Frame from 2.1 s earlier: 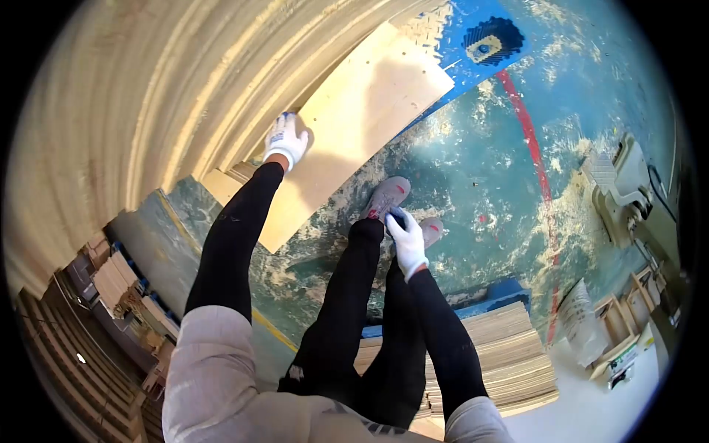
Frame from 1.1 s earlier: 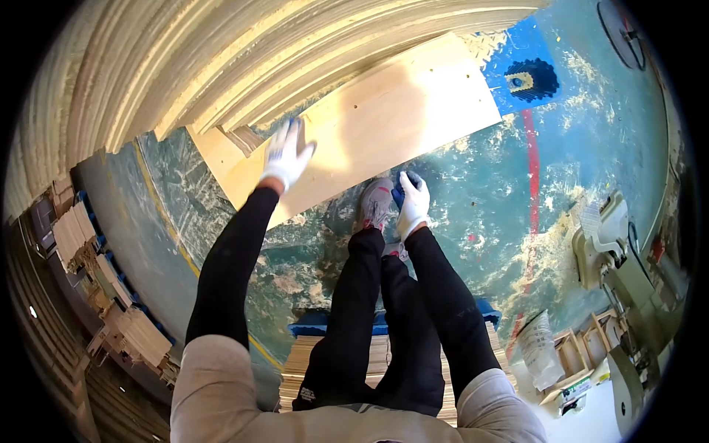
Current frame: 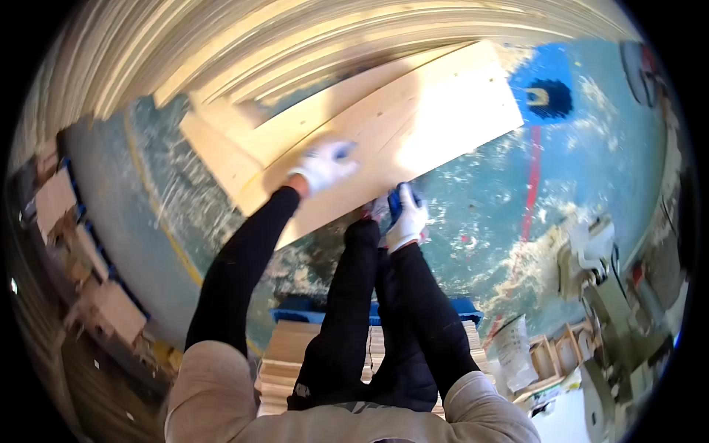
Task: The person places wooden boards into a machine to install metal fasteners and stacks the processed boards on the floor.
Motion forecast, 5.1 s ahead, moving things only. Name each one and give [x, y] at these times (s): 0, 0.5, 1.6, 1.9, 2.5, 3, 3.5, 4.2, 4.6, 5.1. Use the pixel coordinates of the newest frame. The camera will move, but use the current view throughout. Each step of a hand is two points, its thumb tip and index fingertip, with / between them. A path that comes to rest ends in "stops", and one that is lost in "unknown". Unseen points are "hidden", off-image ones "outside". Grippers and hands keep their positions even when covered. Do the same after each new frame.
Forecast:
L-shaped plywood board: [371, 144] [335, 165] [230, 280] [219, 253] [163, 291] [162, 287] [184, 303] hidden hidden hidden
L-shaped plywood board: hidden hidden [209, 330] [192, 298] [133, 339] [139, 327] [170, 336] hidden hidden hidden
left hand: [357, 166]/[351, 148] [263, 214]/[255, 216] [153, 302]/[161, 292] [136, 281]/[157, 263] [142, 299]/[145, 273] [148, 302]/[142, 277] [163, 332]/[169, 305] unknown
right hand: [405, 186]/[409, 184] [381, 194]/[380, 192] [384, 206]/[387, 222] [372, 165]/[367, 188] [137, 299]/[154, 270] [149, 286]/[169, 263] [224, 304]/[199, 280] unknown

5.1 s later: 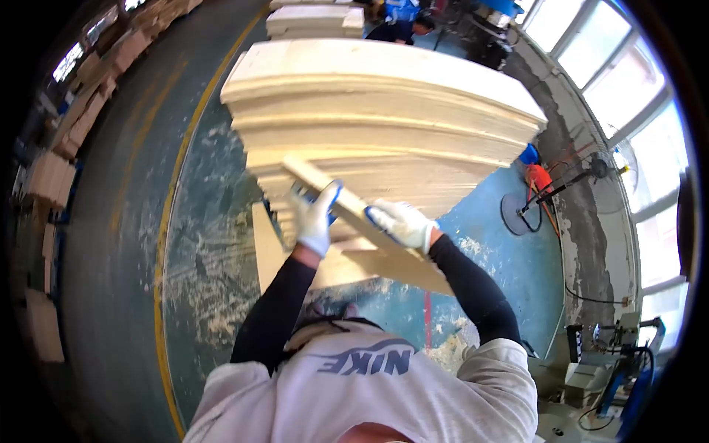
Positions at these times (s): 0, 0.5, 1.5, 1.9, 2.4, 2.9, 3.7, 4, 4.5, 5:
L-shaped plywood board: [382, 238] [445, 240] [470, 362] [446, 385] [425, 404] [443, 365] [513, 336] [500, 334] [520, 342] [553, 317]
L-shaped plywood board: [363, 227] [383, 259] [344, 330] [337, 305] [314, 268] [373, 284] hidden hidden hidden hidden
left hand: [335, 186]/[314, 177] [371, 216]/[347, 196] [303, 316]/[307, 313] [293, 294]/[292, 287] [265, 257]/[260, 254] [425, 403]/[445, 377] [531, 298]/[528, 299] [510, 285]/[505, 283] [530, 298]/[528, 294] [563, 271]/[563, 271]
right hand: [371, 211]/[366, 209] [444, 188]/[446, 184] [512, 335]/[515, 327] [489, 375]/[495, 370] [478, 397]/[488, 393] [494, 380]/[501, 383] [494, 397]/[492, 389] [490, 386]/[484, 389] [508, 399]/[501, 400] [533, 371]/[528, 370]

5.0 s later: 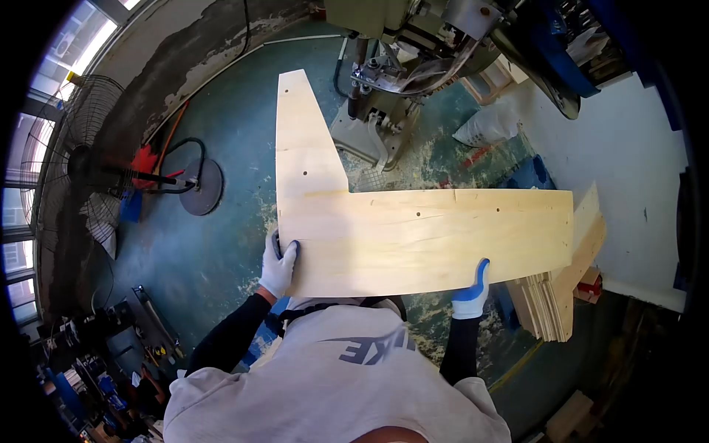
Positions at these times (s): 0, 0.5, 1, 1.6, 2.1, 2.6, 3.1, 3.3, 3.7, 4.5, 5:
L-shaped plywood board: [388, 238] [384, 276] [398, 273] [403, 276] [401, 277] [401, 277] [392, 224] [386, 186] [385, 168] [397, 171] [320, 146]
left hand: [293, 243]/[283, 226] [296, 238]/[281, 209] [315, 229]/[301, 195] [319, 228]/[307, 192] [318, 230]/[305, 199] [316, 225]/[304, 193] [308, 155]/[301, 129] [311, 119]/[308, 98] [317, 106]/[316, 87] [305, 140]/[302, 114] [222, 136]/[219, 117]
right hand: [489, 262]/[478, 248] [487, 320]/[480, 301] [486, 318]/[478, 302] [502, 328]/[494, 311] [501, 328]/[490, 312] [499, 332]/[493, 315] [494, 289]/[488, 272] [496, 264]/[488, 248] [490, 252]/[482, 237] [495, 247]/[488, 230] [431, 208]/[424, 195]

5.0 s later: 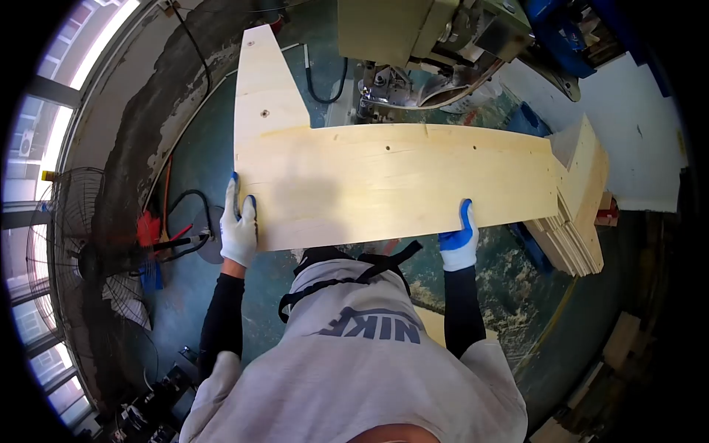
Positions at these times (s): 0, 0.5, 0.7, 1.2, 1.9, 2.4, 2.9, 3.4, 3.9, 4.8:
L-shaped plywood board: [354, 179] [325, 125] [325, 125] [325, 128] [284, 148] [269, 138] [269, 135] [270, 132] [271, 129] [225, 129]
left hand: [248, 199]/[235, 178] [231, 128]/[223, 110] [236, 125]/[226, 106] [241, 126]/[227, 105] [179, 153]/[171, 135] [170, 152]/[162, 137] [173, 145]/[166, 132] [172, 139]/[166, 125] [171, 136]/[166, 122] [132, 135]/[131, 124]
right hand: [468, 205]/[457, 193] [444, 163]/[436, 153] [440, 162]/[433, 151] [440, 165]/[434, 156] [420, 183]/[412, 171] [392, 153]/[385, 144] [390, 155]/[385, 146] [390, 160]/[384, 150] [396, 164]/[390, 154] [335, 155]/[331, 145]

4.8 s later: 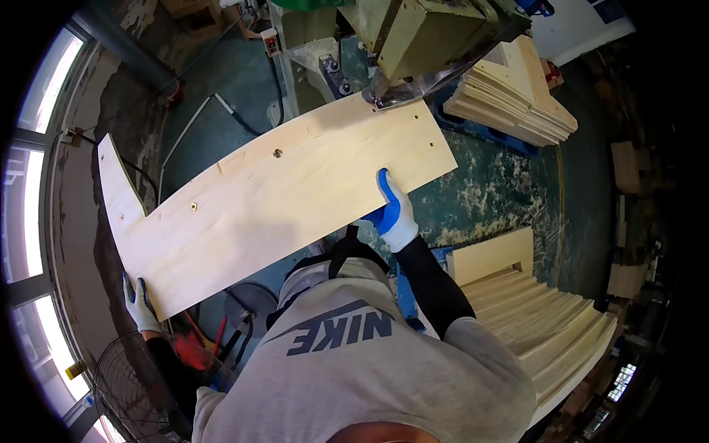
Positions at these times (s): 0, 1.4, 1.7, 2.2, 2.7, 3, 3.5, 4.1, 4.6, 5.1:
L-shaped plywood board: [249, 210] [233, 207] [222, 210] [224, 207] [222, 208] [217, 195] stops
left hand: [137, 281]/[126, 272] [130, 287]/[122, 283] [129, 297]/[127, 293] [127, 286]/[126, 282] [127, 289]/[125, 284] [128, 289]/[125, 285] [125, 285]/[123, 282] [122, 277]/[120, 273] [121, 281]/[117, 277] [120, 285]/[116, 281]
right hand: [387, 171]/[370, 164] [411, 154]/[396, 144] [384, 146]/[377, 138] [383, 150]/[377, 149] [379, 156]/[370, 152] [364, 137]/[357, 135] [352, 141]/[346, 149] [355, 145]/[347, 151] stops

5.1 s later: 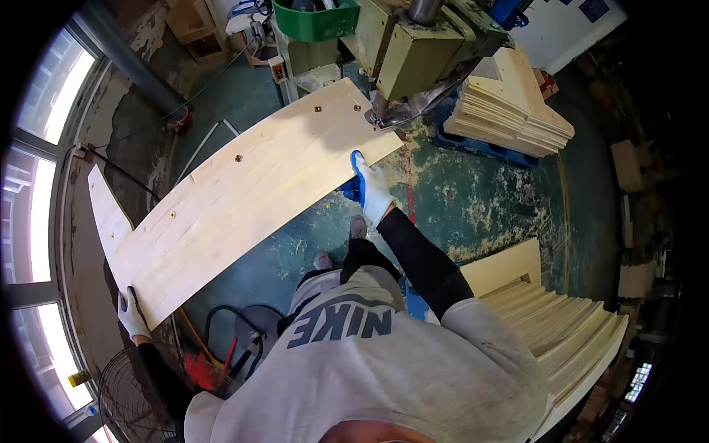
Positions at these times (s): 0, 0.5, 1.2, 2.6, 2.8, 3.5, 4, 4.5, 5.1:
L-shaped plywood board: [228, 205] [244, 250] [536, 165] [526, 65] [519, 68] [529, 81] [539, 129] hidden hidden
L-shaped plywood board: [495, 267] [495, 267] [495, 267] [495, 267] [495, 267] [495, 267] [495, 267] [494, 264] [523, 222]
left hand: [128, 289]/[125, 287] [125, 310]/[126, 307] [467, 195]/[460, 207] [514, 72]/[502, 65] [512, 84]/[503, 75] [528, 111]/[521, 109] [529, 226]/[525, 232] [514, 265]/[514, 275] [559, 232]/[560, 240]
right hand: [356, 154]/[351, 164] [388, 226]/[374, 218] [510, 184]/[511, 180] [526, 86]/[527, 86] [525, 98]/[526, 94] [529, 100]/[527, 95] [525, 189]/[522, 190] [509, 246]/[503, 244] [518, 216]/[514, 217]

